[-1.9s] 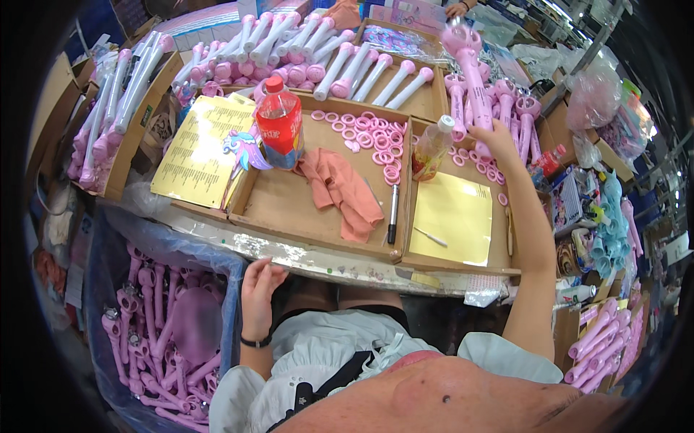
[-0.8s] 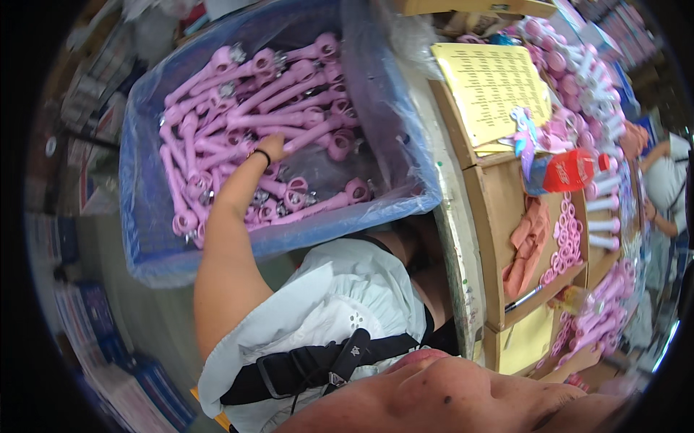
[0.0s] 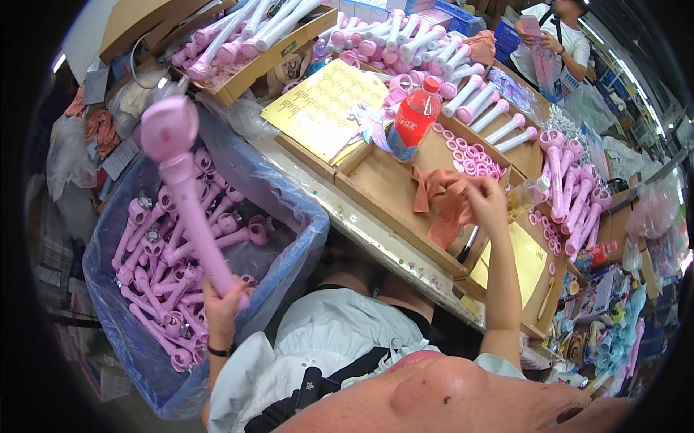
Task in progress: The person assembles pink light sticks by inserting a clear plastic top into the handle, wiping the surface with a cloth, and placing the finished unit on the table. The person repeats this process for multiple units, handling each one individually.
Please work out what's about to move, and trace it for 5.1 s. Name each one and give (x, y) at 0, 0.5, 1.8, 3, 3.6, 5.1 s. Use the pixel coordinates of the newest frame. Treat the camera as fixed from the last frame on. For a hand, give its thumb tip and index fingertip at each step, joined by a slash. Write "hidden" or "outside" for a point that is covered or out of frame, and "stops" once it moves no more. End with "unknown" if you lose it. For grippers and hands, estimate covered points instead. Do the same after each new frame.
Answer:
pink light stick with silver crown: (193, 211) (429, 212) (448, 229) (288, 227) (375, 237) (411, 262)
orange wiping cloth: (445, 201) (477, 187) (442, 220) (436, 261) (407, 198) (407, 198)
left hand: (241, 284)/(230, 272) (395, 282)/(393, 252) (400, 293)/(399, 265) (240, 198)/(281, 170) (349, 257)/(378, 260) (396, 245)/(415, 273)
right hand: (469, 187)/(470, 185) (465, 190)/(481, 189) (458, 206)/(453, 197) (423, 263)/(436, 241) (457, 302)/(465, 294) (426, 272)/(432, 270)

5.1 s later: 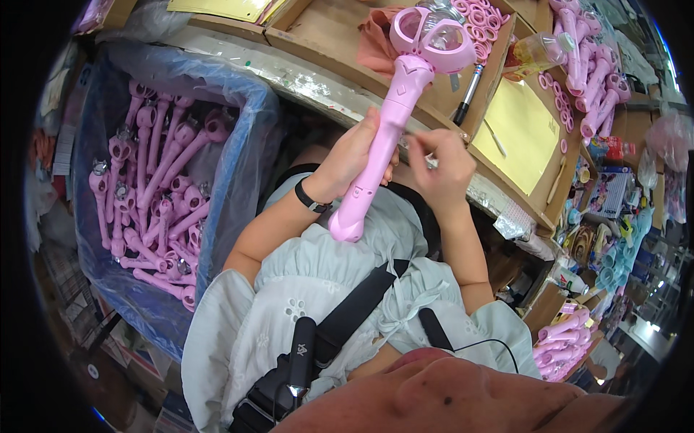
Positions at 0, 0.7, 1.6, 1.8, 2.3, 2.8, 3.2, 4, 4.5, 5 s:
pink light stick with silver crown: (390, 128) (390, 128) (377, 122) (382, 124) (379, 110) (389, 121) (388, 124) (386, 122) (387, 130) (384, 130)
small yellow-handled knife: (425, 155) (413, 122) (457, 161) (455, 160) (459, 165) (463, 171) (463, 171) (463, 171) (453, 186) (404, 187)
left hand: (365, 107)/(397, 142) (363, 107)/(396, 143) (357, 106)/(401, 126) (359, 107)/(403, 129) (360, 109)/(383, 114) (373, 81)/(415, 101) (376, 134)/(399, 140) (378, 154)/(395, 138) (372, 217)/(392, 167) (369, 215)/(389, 163)
right hand: (412, 141)/(420, 139) (416, 136)/(425, 132) (464, 168)/(467, 168) (455, 167)/(463, 157) (406, 159)/(429, 126) (374, 221)/(358, 195) (402, 181)/(362, 182) (434, 178)/(439, 179) (457, 189)/(463, 182) (402, 192)/(406, 186)

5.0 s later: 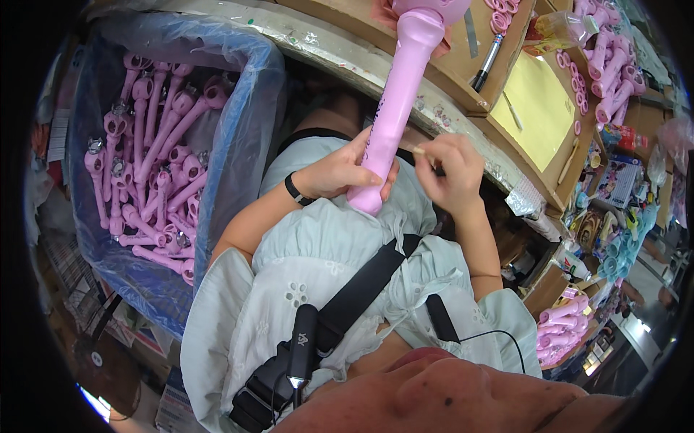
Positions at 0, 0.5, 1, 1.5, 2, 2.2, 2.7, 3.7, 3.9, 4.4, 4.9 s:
pink light stick with silver crown: (399, 92) (401, 89) (404, 82) (420, 88) (436, 97) (442, 101) (407, 91) (405, 98) (393, 100) (394, 91) (399, 107)
small yellow-handled knife: (421, 153) (475, 129) (479, 134) (484, 146) stops
left hand: (381, 182)/(402, 128) (378, 181)/(403, 129) (383, 174)/(406, 135) (406, 192)/(395, 104) (360, 117)/(370, 105) (371, 126)/(381, 115) (362, 104)/(382, 64) (365, 90)/(395, 31) (373, 118)/(420, 48) (412, 145)/(416, 71) (395, 115)/(431, 80)
right hand: (416, 159)/(421, 152) (467, 130)/(474, 125) (478, 147)/(480, 140) (414, 152)/(429, 126) (429, 152)/(413, 119) (457, 152)/(414, 118) (399, 179)/(398, 147) (424, 202)/(404, 179) (405, 192)/(393, 166) (401, 156)/(408, 123) (433, 192)/(398, 182)

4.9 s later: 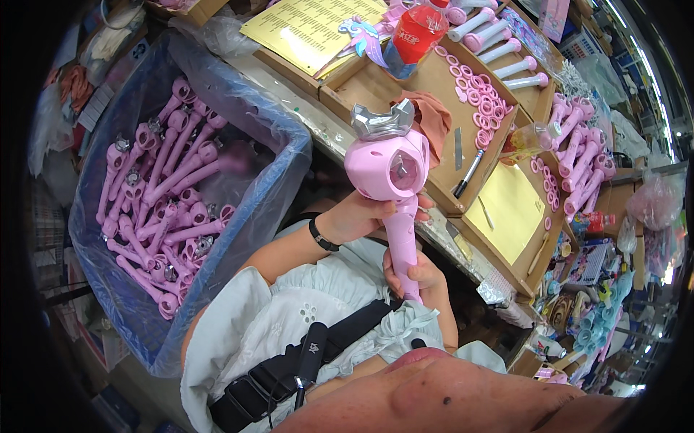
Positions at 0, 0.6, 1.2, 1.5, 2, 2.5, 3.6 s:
pink light stick with silver crown: (396, 204) (397, 197) (398, 205) (398, 198) (404, 194) (391, 195) (357, 181)
left hand: (394, 206)/(421, 185) (401, 189)/(412, 175) (399, 209)/(418, 189) (405, 197)/(415, 179) (412, 218)/(419, 188) (351, 164)/(400, 146) (316, 134)/(370, 125)
right hand: (413, 271)/(386, 264) (383, 254)/(389, 232) (402, 273)/(385, 259) (386, 252)/(392, 234) (385, 244)/(390, 225) (379, 251)/(383, 230) (419, 222)/(423, 209)

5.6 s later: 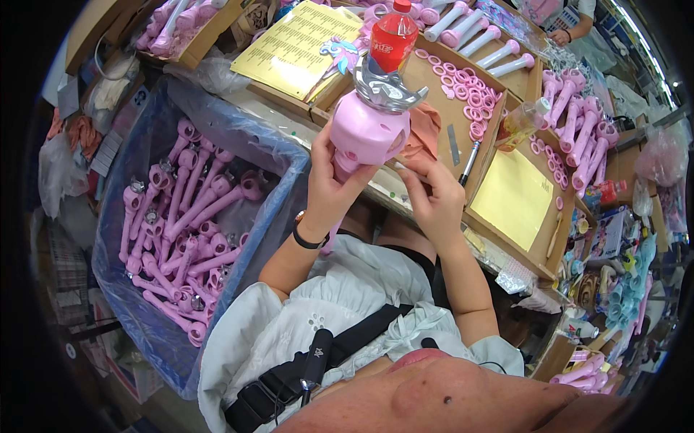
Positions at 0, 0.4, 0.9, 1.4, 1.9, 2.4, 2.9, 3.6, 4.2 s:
pink light stick with silver crown: (358, 152) (366, 158) (356, 167) (378, 161) (384, 167) (387, 176) (389, 174) (405, 190) (409, 200)
thin metal pick tool: (403, 167) (408, 167) (398, 173) (412, 183) (422, 202) hidden hidden hidden hidden
left hand: (373, 163)/(340, 121) (374, 169)/(346, 126) (360, 150)/(353, 125) (384, 185)/(346, 133) (384, 196)/(343, 141) (385, 203)/(343, 147) (386, 206)/(351, 147) (398, 229)/(373, 164) (394, 249)/(373, 174)
right hand: (405, 171)/(409, 166) (406, 172)/(406, 171) (401, 179)/(412, 174) (408, 190)/(409, 184) (413, 200)/(406, 195) (412, 205)/(407, 200) (424, 206)/(414, 207) (387, 232)/(407, 186) (370, 239)/(424, 208)

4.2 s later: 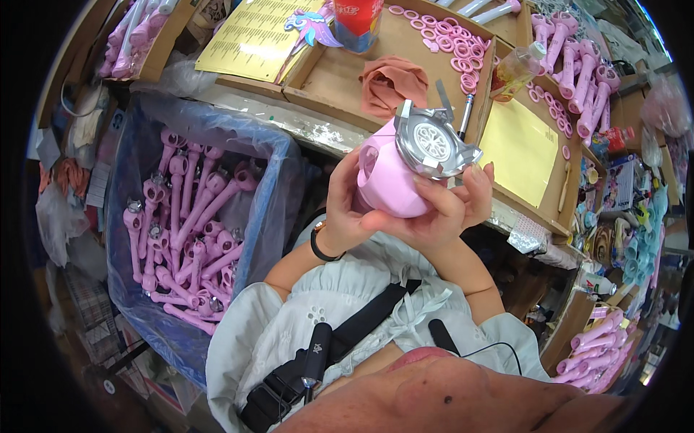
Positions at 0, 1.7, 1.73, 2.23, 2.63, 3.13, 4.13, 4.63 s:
pink light stick with silver crown: (399, 173) (292, 153) (292, 153) (298, 153) (293, 157) stops
left hand: (390, 229)/(357, 149) (286, 163)/(273, 137) (286, 164)/(272, 137) (294, 166)/(275, 136) (293, 168)/(271, 137) (294, 166)/(273, 136) (293, 164)/(275, 142) (282, 166)/(265, 137)
right hand: (361, 225)/(415, 182) (539, 140)/(546, 126) (538, 139)/(547, 125) (541, 137)/(548, 129) (542, 137)/(548, 130) (543, 133)/(552, 128) (557, 137)/(556, 137) (567, 133)/(571, 129)

